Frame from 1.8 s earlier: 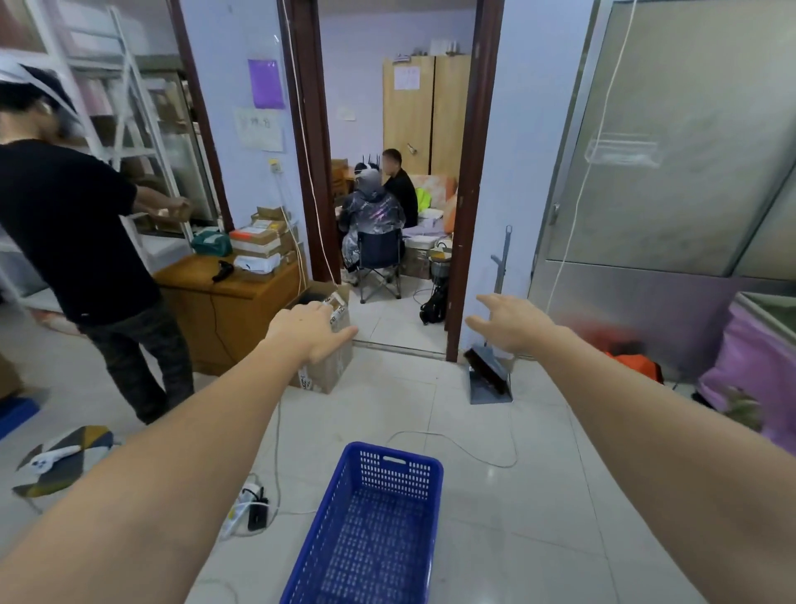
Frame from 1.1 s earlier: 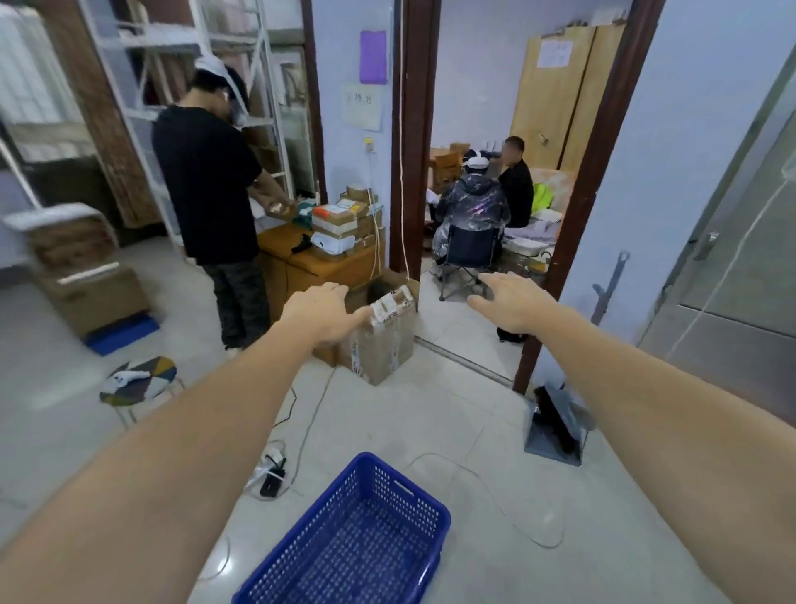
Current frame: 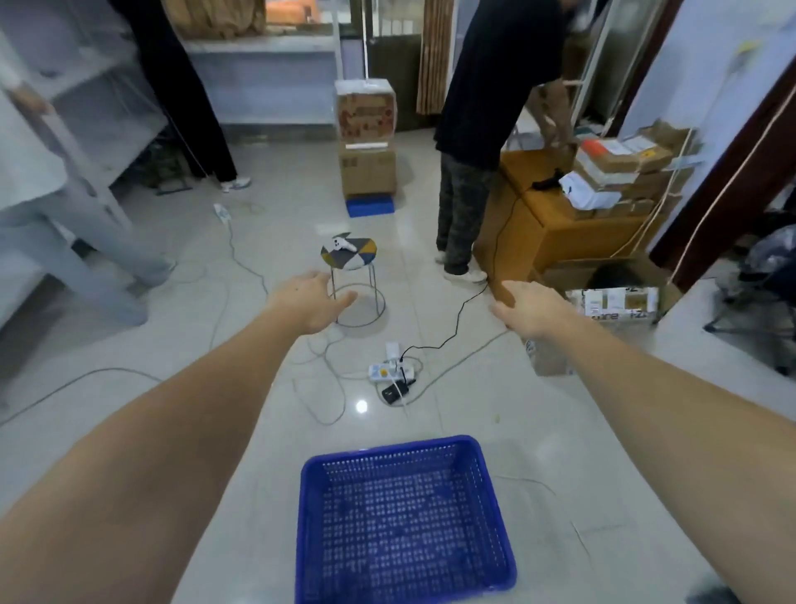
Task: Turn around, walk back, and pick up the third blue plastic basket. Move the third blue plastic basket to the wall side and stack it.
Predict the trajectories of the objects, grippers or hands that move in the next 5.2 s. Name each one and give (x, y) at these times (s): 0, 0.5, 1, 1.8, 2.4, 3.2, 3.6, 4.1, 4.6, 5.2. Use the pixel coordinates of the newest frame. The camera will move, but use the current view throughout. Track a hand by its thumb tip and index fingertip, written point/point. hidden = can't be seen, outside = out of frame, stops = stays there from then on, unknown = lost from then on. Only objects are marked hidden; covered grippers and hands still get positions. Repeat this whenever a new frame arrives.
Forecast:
blue plastic basket: (402, 523) (402, 523) (401, 518) (402, 532) (395, 509) (392, 353) (345, 302) (199, 287) (37, 298) outside
left hand: (354, 290)/(325, 277) (344, 411)/(317, 405) (335, 478)/(307, 480) (307, 510)/(297, 523) (283, 490)/(279, 501) (186, 300)/(183, 309) (61, 242)/(57, 267) outside outside outside
right hand: (491, 301)/(504, 286) (460, 412)/(469, 396) (459, 471)/(474, 460) (484, 493)/(492, 497) (491, 465)/(494, 470) (543, 265)/(554, 254) (490, 183)/(512, 210) (338, 163)/(352, 175) (142, 139)/(159, 149) outside

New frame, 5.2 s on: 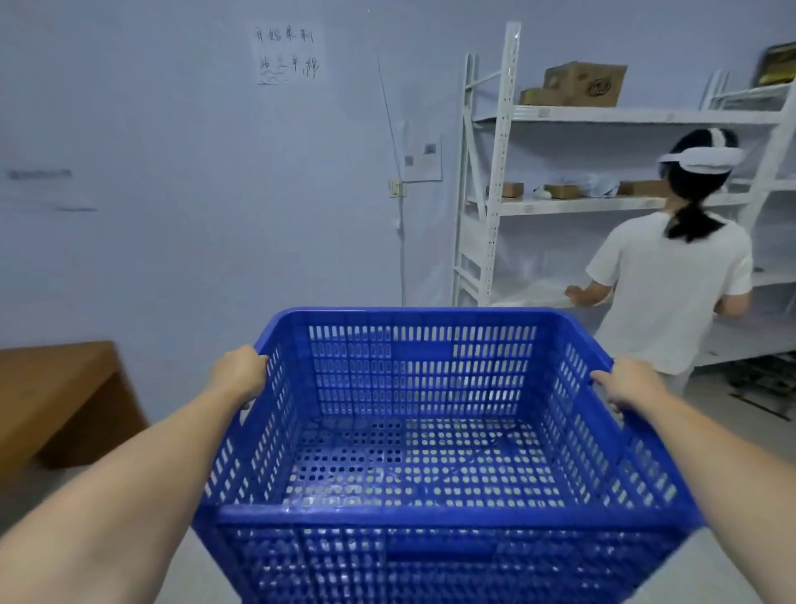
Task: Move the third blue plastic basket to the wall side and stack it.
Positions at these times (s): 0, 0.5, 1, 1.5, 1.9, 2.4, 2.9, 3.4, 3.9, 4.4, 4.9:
blue plastic basket: (433, 451) (388, 369) (357, 328) (342, 310) (343, 303) (339, 308) (341, 315) stops
left hand: (259, 358)/(251, 377) (253, 316)/(250, 327) (246, 296)/(246, 302) (255, 277)/(251, 285) (263, 279)/(258, 286) (270, 293)/(263, 299) (276, 304)/(271, 309) stops
right hand: (603, 384)/(609, 397) (500, 317)/(511, 324) (440, 285)/(449, 293) (414, 276)/(421, 282) (403, 274)/(410, 281) (395, 288)/(402, 292) (394, 298)/(400, 301) stops

